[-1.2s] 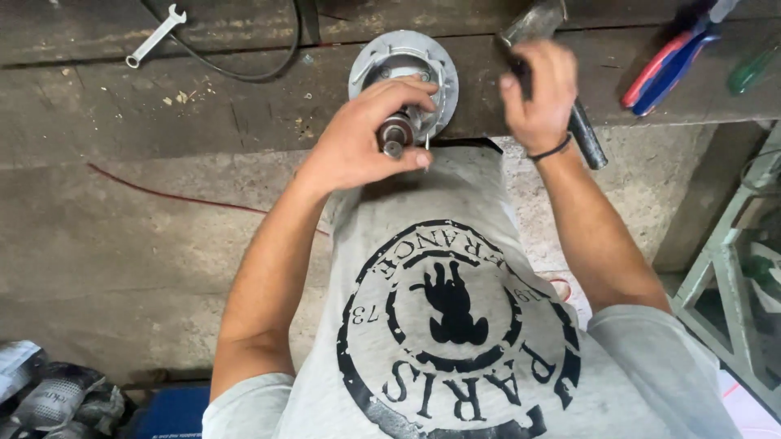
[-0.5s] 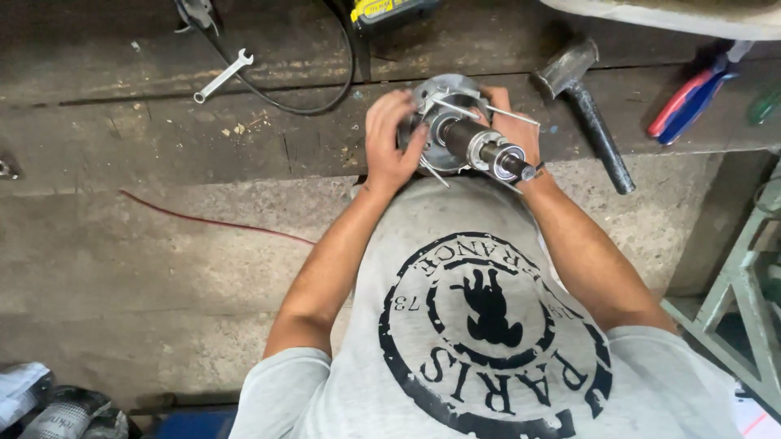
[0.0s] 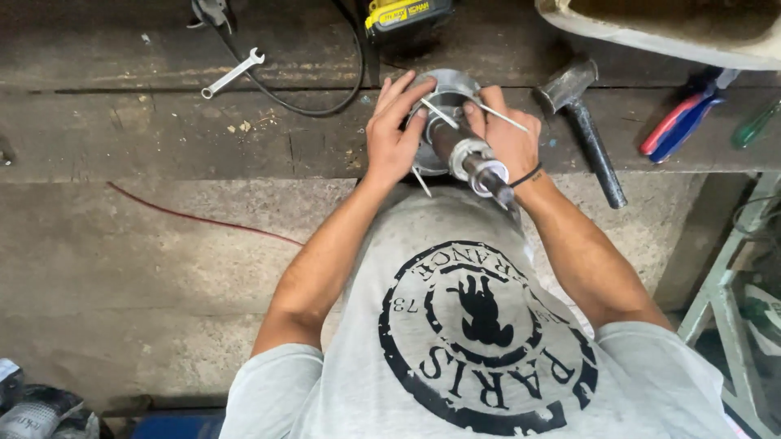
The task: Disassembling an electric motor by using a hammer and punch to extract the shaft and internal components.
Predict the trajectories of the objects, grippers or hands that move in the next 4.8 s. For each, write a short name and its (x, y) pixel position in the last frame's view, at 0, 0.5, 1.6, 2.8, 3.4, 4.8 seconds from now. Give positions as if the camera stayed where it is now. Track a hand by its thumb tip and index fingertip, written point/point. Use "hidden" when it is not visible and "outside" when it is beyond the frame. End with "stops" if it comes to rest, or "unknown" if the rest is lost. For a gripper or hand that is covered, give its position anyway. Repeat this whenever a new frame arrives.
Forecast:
round silver motor end cover with long bolts: (444, 119) (438, 122) (447, 120) (458, 114) (440, 115) (471, 121)
steel motor rotor shaft: (466, 155) (452, 136) (461, 136) (473, 166) (410, 128) (371, 60)
left hand: (423, 109)/(432, 86) (417, 110)/(429, 88) (422, 102)/(433, 82) (432, 102)/(432, 76) (434, 114)/(431, 85) (404, 138)/(415, 112)
right hand: (470, 105)/(483, 105) (458, 111)/(474, 110) (471, 101)/(487, 101) (493, 104)/(515, 106) (467, 107)/(483, 106) (513, 121)/(524, 115)

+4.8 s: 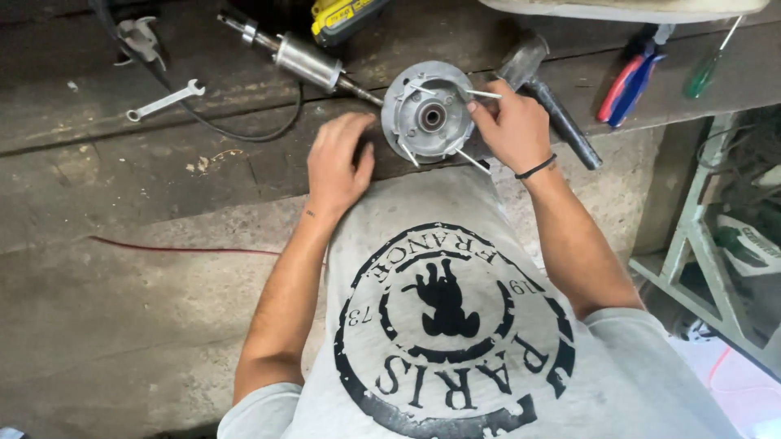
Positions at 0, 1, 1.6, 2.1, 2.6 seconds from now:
round silver motor end cover with long bolts: (431, 113) (429, 113) (431, 157) (452, 168) (456, 213)
left hand: (366, 145)/(371, 117) (403, 160)/(409, 130) (416, 197)/(380, 135) (423, 184)/(396, 140) (416, 242)/(403, 212)
right hand: (472, 107)/(482, 99) (439, 142)/(434, 120) (447, 168)/(435, 158) (436, 178)/(420, 165) (467, 180)/(452, 174)

